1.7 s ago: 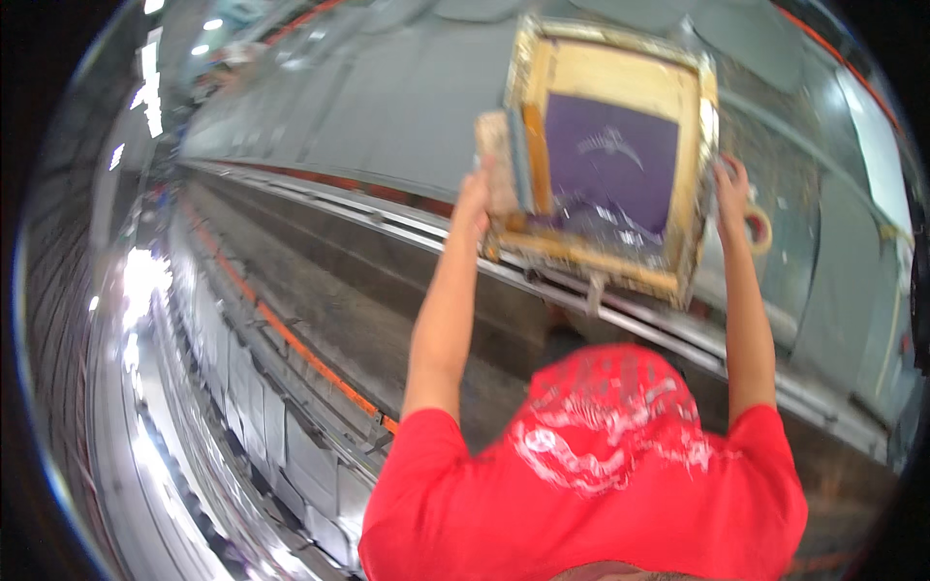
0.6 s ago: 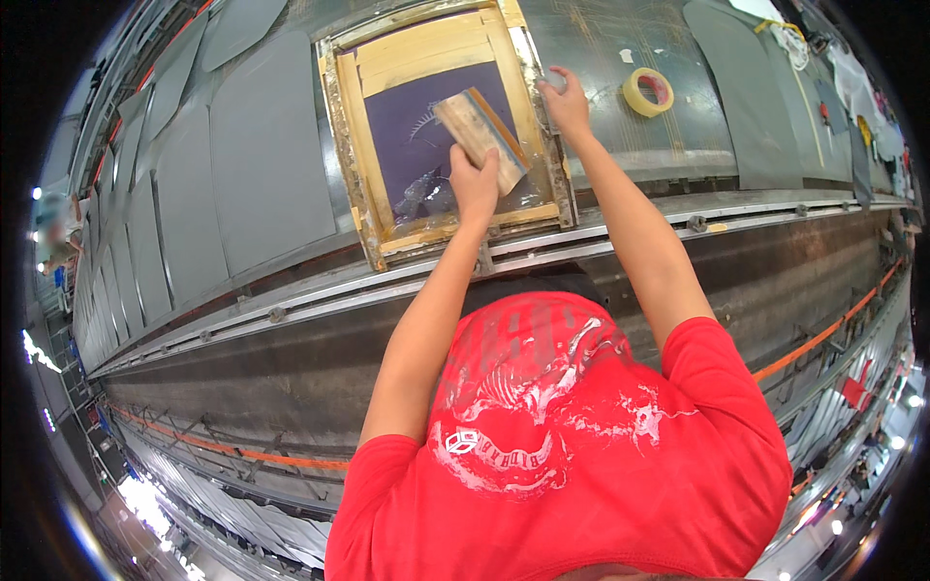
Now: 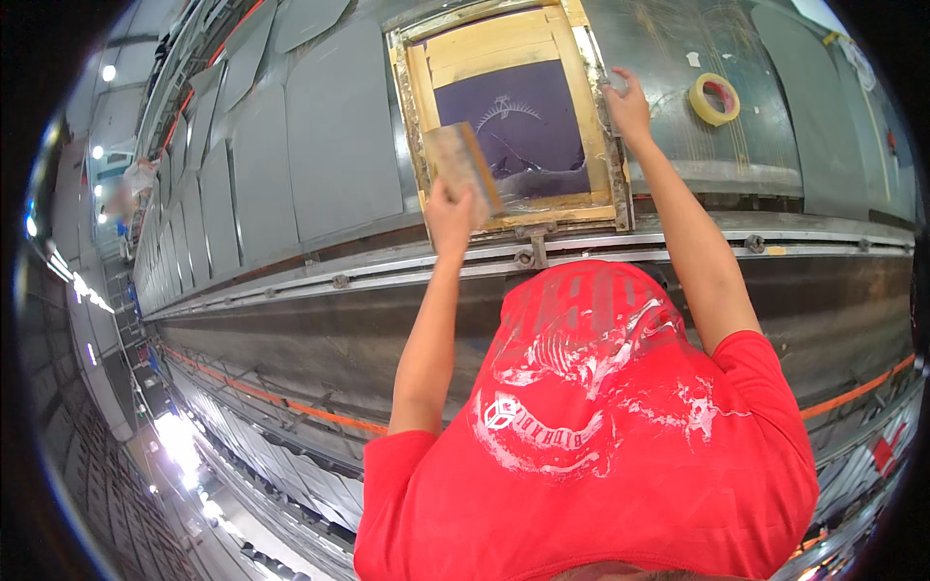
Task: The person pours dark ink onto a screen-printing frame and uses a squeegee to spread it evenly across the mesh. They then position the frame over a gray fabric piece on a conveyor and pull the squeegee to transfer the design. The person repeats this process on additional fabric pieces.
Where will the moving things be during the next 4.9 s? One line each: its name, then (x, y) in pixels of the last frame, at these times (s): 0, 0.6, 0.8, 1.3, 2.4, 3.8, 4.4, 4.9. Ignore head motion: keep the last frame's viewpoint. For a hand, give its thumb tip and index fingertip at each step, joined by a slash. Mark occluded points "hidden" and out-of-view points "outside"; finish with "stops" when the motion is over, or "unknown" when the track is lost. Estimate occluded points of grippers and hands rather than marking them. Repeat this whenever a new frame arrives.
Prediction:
wooden squeegee: (464, 170) (535, 139) (561, 163) (473, 180) (467, 171) (554, 162) (490, 178) (525, 183)
left hand: (472, 187)/(457, 179) (531, 165)/(522, 138) (540, 191)/(555, 163) (460, 209)/(460, 191) (480, 192)/(467, 178) (526, 182)/(542, 155) (465, 200)/(464, 181) (500, 185)/(514, 170)

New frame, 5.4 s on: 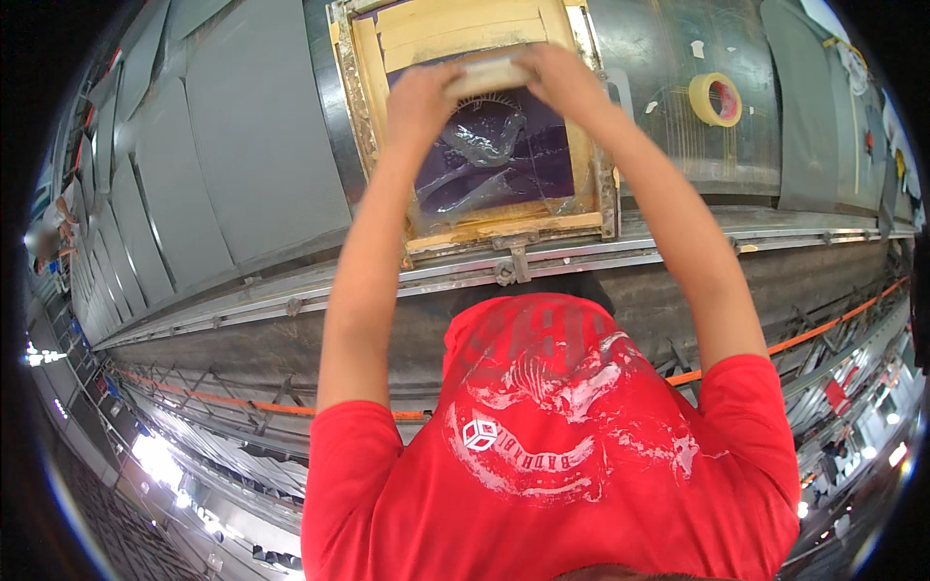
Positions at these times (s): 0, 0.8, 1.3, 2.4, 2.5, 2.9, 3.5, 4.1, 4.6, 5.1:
wooden screen-printing frame: (477, 119) (477, 119) (477, 119) (495, 100) (487, 96) (402, 112) (354, 136) stops
wooden squeegee: (487, 77) (503, 125) (490, 47) (529, 207) (523, 205) (429, 215) (384, 223) (375, 220) (372, 223) (364, 220)
left hand: (447, 95)/(456, 70) (459, 143)/(472, 113) (450, 71)/(455, 45) (497, 229)/(512, 204) (490, 230)/(504, 204) (409, 237)/(413, 215) (356, 243)/(361, 223) (344, 247)/(352, 218) (339, 249)/(349, 220) (333, 247)/(344, 219)
right hand: (531, 85)/(519, 60) (550, 136)/(537, 110) (539, 59)/(529, 37) (625, 50)/(625, 49) (625, 42)/(626, 41) (531, 38)/(531, 36) (474, 64)/(479, 58) (458, 65)/(449, 58) (500, 137)/(502, 121) (466, 209)/(483, 187)

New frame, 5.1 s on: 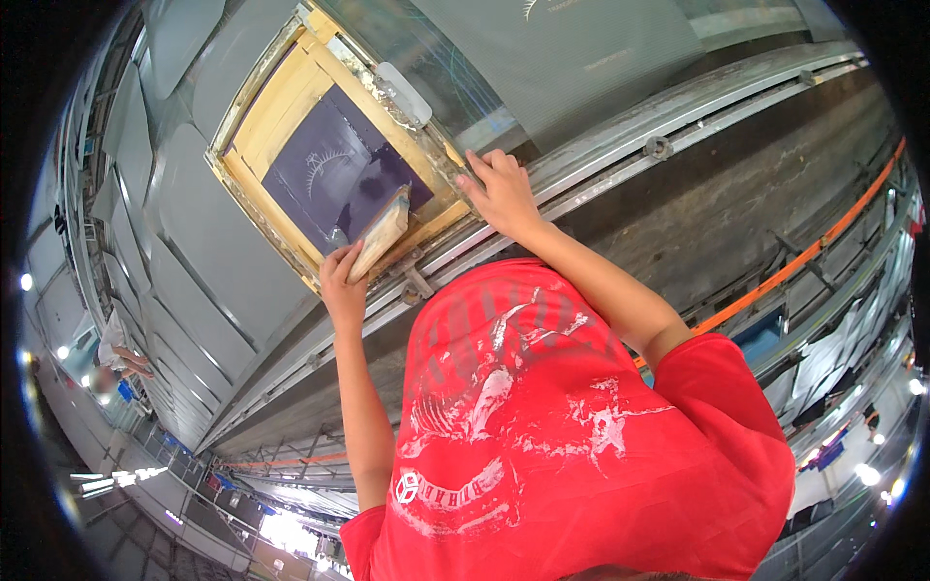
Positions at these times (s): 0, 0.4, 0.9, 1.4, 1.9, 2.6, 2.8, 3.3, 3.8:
wooden screen-printing frame: (337, 163) (338, 164) (340, 166) (330, 162) (325, 166) (329, 181) (340, 171) (399, 100) (440, 83)
wooden squeegee: (379, 235) (381, 238) (378, 239) (387, 237) (390, 234) (397, 230) (400, 226) (482, 199) (513, 176)
left hand: (361, 272)/(360, 242) (362, 275)/(360, 244) (362, 273)/(358, 245) (367, 277)/(363, 245) (374, 269)/(371, 240) (378, 258)/(377, 234) (382, 254)/(379, 230) (465, 223)/(455, 201) (479, 203)/(479, 182)
right hand: (461, 183)/(470, 157) (464, 176)/(466, 158) (465, 178)/(465, 163) (470, 176)/(469, 160) (473, 169)/(472, 154) (468, 98)/(478, 73) (408, 48)/(416, 30) outside outside

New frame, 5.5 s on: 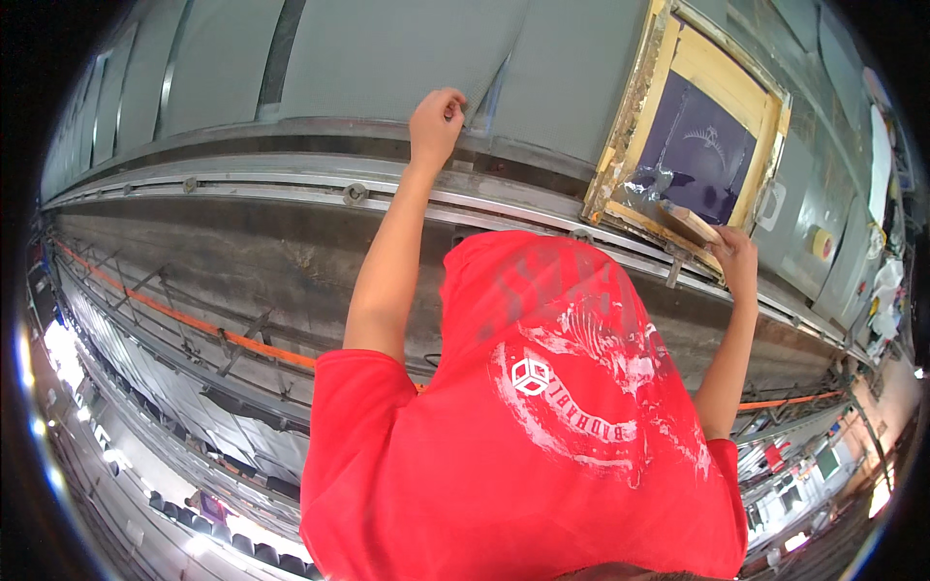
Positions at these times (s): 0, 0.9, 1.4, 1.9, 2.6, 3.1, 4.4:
gray fabric piece: (392, 51) (389, 68) (383, 68) (386, 77) (367, 84) (368, 87) (364, 78)
left hand: (461, 109)/(463, 105) (482, 120)/(468, 96) (472, 113)/(480, 99) (493, 109)/(487, 106) (494, 105)/(494, 119) (498, 107)/(498, 114) (507, 105)/(499, 115)

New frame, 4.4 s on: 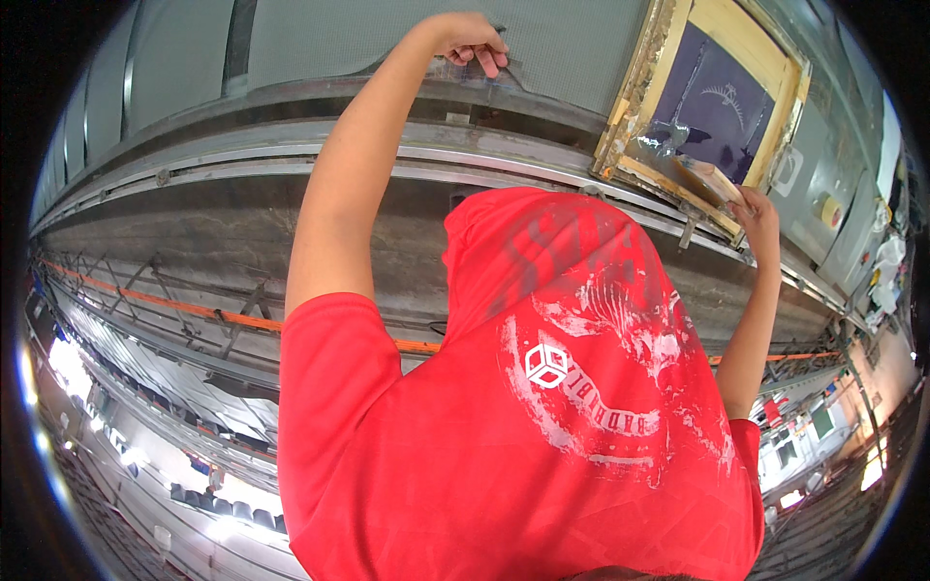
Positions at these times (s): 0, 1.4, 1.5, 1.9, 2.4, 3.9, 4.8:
gray fabric piece: (341, 32) (368, 26) (372, 21) (375, 16) (374, 13) outside outside
left hand: (506, 52)/(497, 62) (498, 73)/(480, 55) (492, 67)/(482, 61) (495, 75)/(492, 76) (491, 58)/(486, 57) (284, 80)/(262, 82) (473, 70)/(470, 67)

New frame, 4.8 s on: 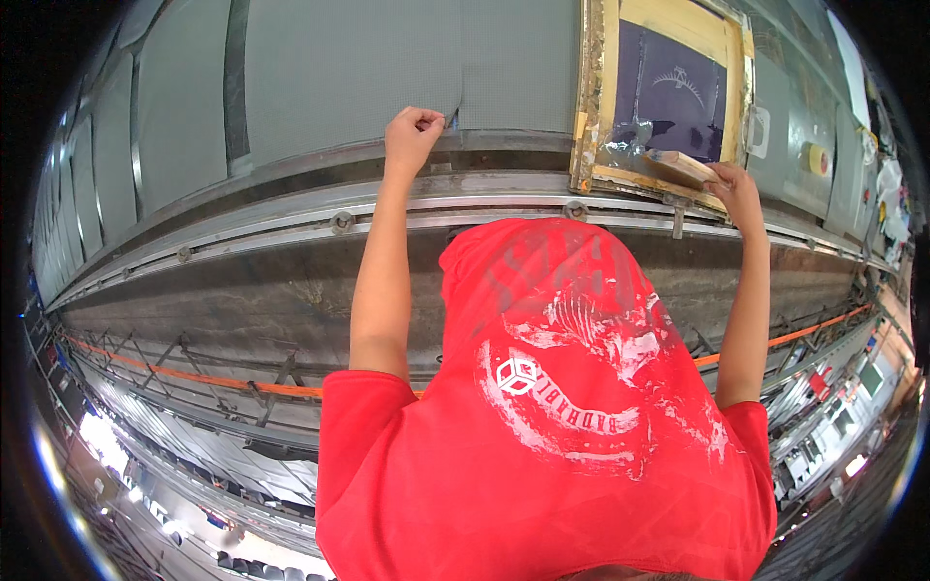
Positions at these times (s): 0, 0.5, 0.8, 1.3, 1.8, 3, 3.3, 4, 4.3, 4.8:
wooden screen-printing frame: (670, 90) (670, 90) (670, 90) (670, 90) (670, 90) (670, 90) (670, 90) (670, 90) (670, 90) (631, 73)
wooden squeegee: (684, 170) (683, 168) (685, 165) (685, 166) (690, 167) (683, 166) (670, 163) (662, 172) (668, 179) (659, 176)
gray fabric piece: (352, 70) (348, 65) (348, 62) (340, 61) (348, 70) (354, 9) stops
left hand: (441, 121)/(438, 119) (436, 115)/(432, 114) (437, 115)/(432, 113) (426, 121)/(436, 114) (436, 128)/(465, 114) (433, 134)/(445, 88) (434, 129)/(426, 103) (583, 148)/(571, 115) (634, 180)/(653, 161) (620, 186)/(645, 165)
right hand: (710, 184)/(710, 168) (708, 181)/(709, 166) (708, 181)/(709, 164) (707, 180)/(708, 163) (710, 180)/(710, 164) (706, 181)/(705, 163) (692, 179)/(688, 160) (679, 189)/(677, 169) (703, 162)/(698, 149) (737, 85)/(735, 76)

